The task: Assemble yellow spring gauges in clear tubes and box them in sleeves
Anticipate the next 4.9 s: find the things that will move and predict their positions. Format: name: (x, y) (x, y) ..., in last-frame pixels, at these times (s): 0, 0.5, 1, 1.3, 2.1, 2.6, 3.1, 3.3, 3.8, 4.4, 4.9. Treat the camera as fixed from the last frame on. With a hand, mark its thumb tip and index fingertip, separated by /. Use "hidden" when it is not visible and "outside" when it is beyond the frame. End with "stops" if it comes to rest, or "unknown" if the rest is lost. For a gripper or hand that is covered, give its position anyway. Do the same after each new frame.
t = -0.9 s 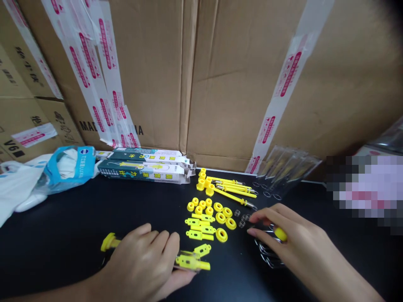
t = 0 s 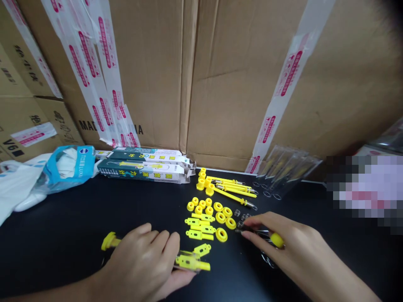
yellow flanged end cap: (276, 240) (273, 249) (281, 240) (278, 242) (287, 231) (278, 232) (274, 229) (278, 232) (276, 228) (252, 223) (262, 214)
left hand: (196, 263)/(171, 259) (196, 261)/(171, 258) (189, 267)/(171, 257) (187, 267)/(170, 257) (190, 264)/(171, 256) (188, 268)/(171, 257) (188, 265)/(170, 259) (186, 270)/(171, 256) (187, 269)/(171, 257) (191, 263)/(172, 254) (187, 268)/(172, 255)
right hand: (248, 228)/(244, 227) (247, 235)/(237, 243) (256, 224)/(247, 224) (257, 227)/(244, 224) (271, 218)/(256, 216) (259, 216)/(244, 212) (255, 213)/(239, 210) (260, 223)/(244, 208) (251, 224)/(252, 209) (245, 223)/(247, 203) (254, 221)/(244, 194)

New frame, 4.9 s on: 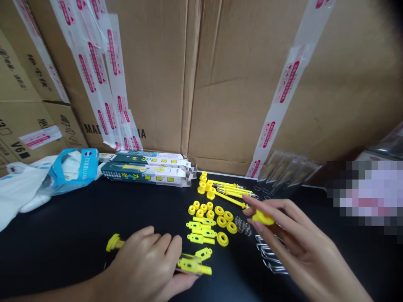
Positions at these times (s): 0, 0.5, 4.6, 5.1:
clear plastic tube: (157, 256) (157, 258) (310, 199) (310, 189)
yellow plunger rod with spring: (138, 250) (139, 251) (189, 221) (189, 223)
yellow flanged end cap: (263, 218) (212, 193) (205, 200) (205, 200)
left hand: (188, 272)/(173, 258) (205, 283)/(172, 262) (176, 201)/(164, 227) (177, 201)/(168, 225)
right hand: (255, 226)/(244, 198) (219, 191)/(210, 172) (311, 180)/(322, 193) (286, 200)/(298, 198)

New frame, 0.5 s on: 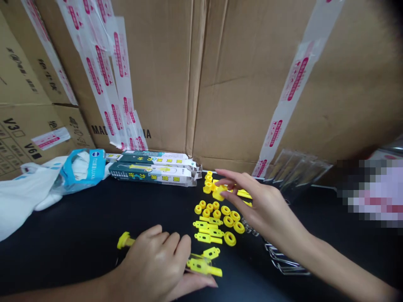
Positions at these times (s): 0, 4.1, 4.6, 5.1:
clear plastic tube: (166, 256) (320, 199) (321, 189) (316, 187)
yellow plunger rod with spring: (148, 248) (196, 220) (197, 222) (197, 224)
yellow flanged end cap: (219, 192) (211, 199) stops
left hand: (214, 281)/(181, 260) (182, 200)/(171, 226) (183, 200)/(175, 224) (185, 202)/(173, 229)
right hand: (226, 190)/(217, 172) (322, 179)/(334, 193) (295, 200)/(308, 198) (286, 204)/(298, 196)

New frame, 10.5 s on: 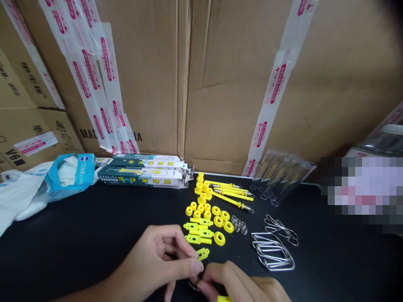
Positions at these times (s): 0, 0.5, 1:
small metal wire hook: (195, 286) (211, 274) hidden
left hand: (209, 266)/(189, 264) (213, 293)/(208, 277) (205, 248)/(193, 250)

